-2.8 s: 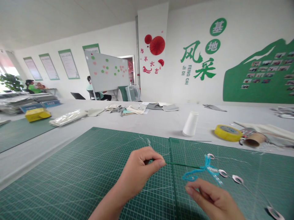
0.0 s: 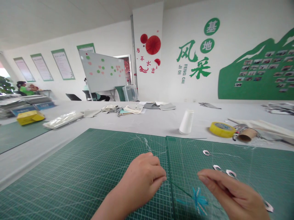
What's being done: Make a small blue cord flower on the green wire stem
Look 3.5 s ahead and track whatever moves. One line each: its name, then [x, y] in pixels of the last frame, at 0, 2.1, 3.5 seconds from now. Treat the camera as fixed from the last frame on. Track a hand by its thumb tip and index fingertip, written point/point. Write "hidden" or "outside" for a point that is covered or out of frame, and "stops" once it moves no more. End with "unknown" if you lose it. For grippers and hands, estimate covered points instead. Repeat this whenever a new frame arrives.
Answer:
blue cord flower on green wire stem: [190, 196] [198, 216] [195, 206]
left hand: [165, 177]/[160, 187] [172, 191]/[174, 200] [168, 182]/[167, 191]
right hand: [201, 178]/[197, 176] [198, 177]/[195, 179] [197, 184]/[193, 183]

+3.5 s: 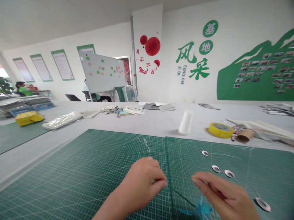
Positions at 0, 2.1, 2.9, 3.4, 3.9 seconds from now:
blue cord flower on green wire stem: [193, 205] [197, 201] [187, 165] [181, 168] [188, 188]
left hand: [167, 181]/[166, 191] [169, 182]/[166, 189] [158, 162]/[161, 170] [158, 163]/[160, 172] [163, 174]/[161, 184]
right hand: [195, 183]/[192, 183] [195, 176]/[193, 176] unknown

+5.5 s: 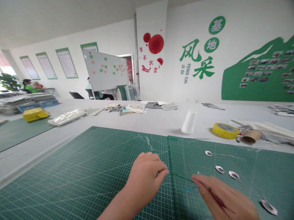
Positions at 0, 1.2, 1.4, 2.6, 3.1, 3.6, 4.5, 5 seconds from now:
blue cord flower on green wire stem: [189, 180] [190, 166] [190, 168] [183, 162] [182, 159] [183, 162] [186, 163] [189, 171]
left hand: [166, 170]/[167, 177] [167, 167]/[169, 174] [167, 169]/[169, 177] [173, 172]/[176, 170] [173, 169]/[176, 169] [172, 169]/[176, 172] [175, 172]/[180, 174] [171, 171]/[176, 176]

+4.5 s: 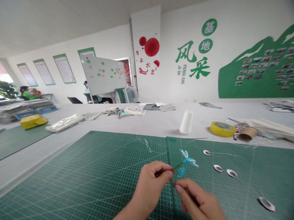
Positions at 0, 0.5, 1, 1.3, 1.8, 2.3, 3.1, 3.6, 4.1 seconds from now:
blue cord flower on green wire stem: [182, 164] [185, 171] [195, 203] [199, 191] [179, 164] [186, 189] [189, 178] [180, 166] [177, 163]
left hand: [171, 173]/[176, 174] [167, 172]/[173, 177] [174, 184]/[179, 194] [177, 183]/[182, 188] [164, 168]/[170, 170] [166, 177]/[174, 185] [169, 175]/[175, 177] [164, 170]/[170, 171] [165, 171]/[169, 170]

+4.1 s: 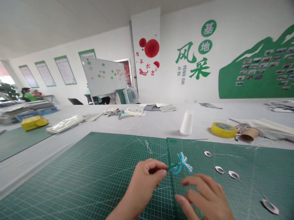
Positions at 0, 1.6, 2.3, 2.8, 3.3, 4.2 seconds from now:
blue cord flower on green wire stem: [178, 164] [173, 159] [174, 168] [190, 217] [186, 181] [170, 158]
left hand: [166, 173]/[170, 172] [164, 168]/[167, 166] [158, 166]/[166, 168] [175, 206]/[187, 208] [167, 184]/[176, 183] [161, 168]/[164, 164]

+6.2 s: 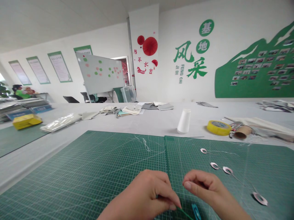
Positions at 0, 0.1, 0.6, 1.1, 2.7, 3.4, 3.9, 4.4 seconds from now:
blue cord flower on green wire stem: [190, 217] [196, 211] [173, 163] [178, 182] [181, 191] [195, 204] [170, 164] [180, 194]
left hand: [176, 207]/[186, 213] [175, 201]/[186, 205] [160, 168]/[167, 167] [160, 176]/[172, 180] [159, 183]/[174, 188] [170, 191]/[182, 195] [155, 167]/[164, 167] [159, 182]/[175, 190]
right hand: [181, 180]/[185, 189] [179, 179]/[183, 189] [175, 187]/[179, 199] [191, 189]/[183, 183] [189, 186]/[185, 183] [178, 183]/[184, 192] unknown

